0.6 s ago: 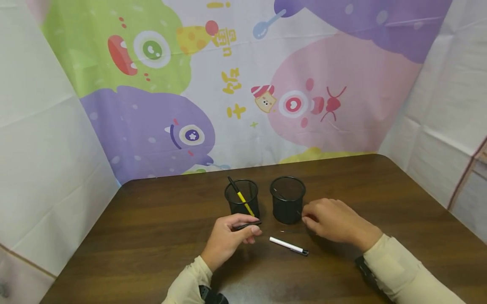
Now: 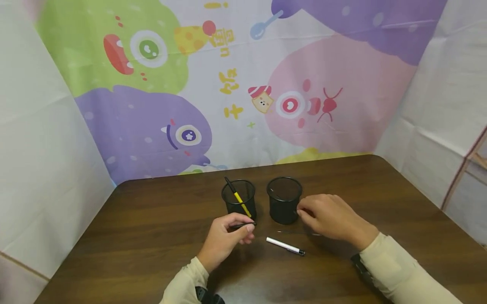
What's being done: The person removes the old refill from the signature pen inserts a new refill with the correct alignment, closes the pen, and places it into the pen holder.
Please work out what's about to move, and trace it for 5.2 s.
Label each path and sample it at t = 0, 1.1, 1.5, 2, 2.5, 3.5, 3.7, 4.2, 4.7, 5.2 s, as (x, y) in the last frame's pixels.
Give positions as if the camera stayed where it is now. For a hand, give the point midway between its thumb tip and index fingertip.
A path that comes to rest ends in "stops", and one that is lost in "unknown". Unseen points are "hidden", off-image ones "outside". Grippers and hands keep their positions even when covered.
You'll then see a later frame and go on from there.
right hand: (296, 212) (282, 191) (271, 186) (274, 189) (275, 189) (270, 194) (270, 193) (273, 191) (269, 188) (271, 188)

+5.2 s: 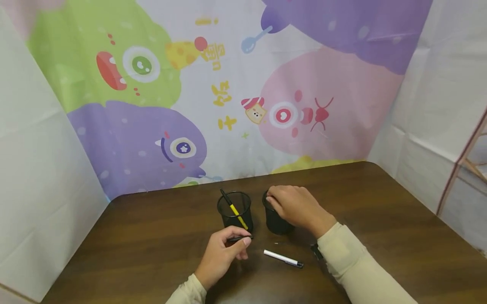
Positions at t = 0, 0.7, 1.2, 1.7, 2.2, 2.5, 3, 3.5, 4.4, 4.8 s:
thin pen refill: hidden hidden hidden (278, 196) hidden hidden hidden hidden (275, 214) (273, 220)
right hand: (266, 198) (265, 190) (267, 186) (267, 187) (268, 190) (270, 191) (269, 192) (268, 193) (262, 213) (259, 219)

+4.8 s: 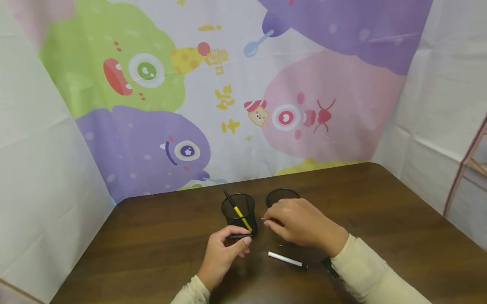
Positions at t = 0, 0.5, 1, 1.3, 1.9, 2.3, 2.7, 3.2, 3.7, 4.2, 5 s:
thin pen refill: (276, 221) (277, 223) (275, 223) (272, 224) (267, 230) (264, 231) (263, 230) (260, 233) hidden hidden (261, 233)
right hand: (263, 220) (262, 222) (264, 221) (262, 223) (257, 228) (255, 229) (256, 229) (254, 231) (246, 231) (246, 233) (269, 228)

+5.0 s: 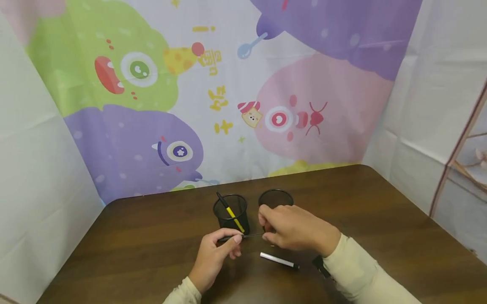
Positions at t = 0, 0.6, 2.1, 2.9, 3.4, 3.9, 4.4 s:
right hand: (261, 228) (260, 228) (249, 234) (247, 235) (246, 237) (248, 232) (254, 231)

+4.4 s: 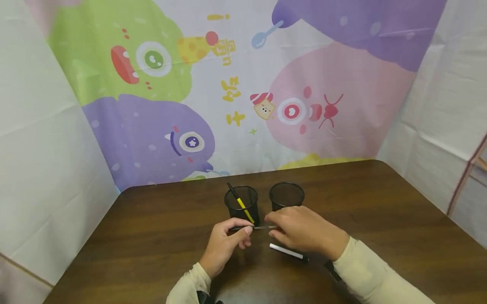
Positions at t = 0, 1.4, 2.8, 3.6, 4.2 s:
white pen barrel with black clip: (288, 252) (288, 251) (290, 243) (290, 237) (290, 232)
right hand: (264, 223) (277, 244) (283, 239) (282, 230) (281, 228)

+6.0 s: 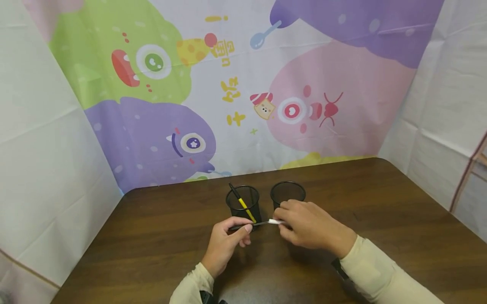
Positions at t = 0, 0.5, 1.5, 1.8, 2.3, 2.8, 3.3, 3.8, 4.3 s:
white pen barrel with black clip: (287, 224) (283, 225) (276, 227) (276, 227) (275, 226) stops
right hand: (276, 221) (271, 221) (265, 224) (265, 225) (264, 225) (261, 223) stops

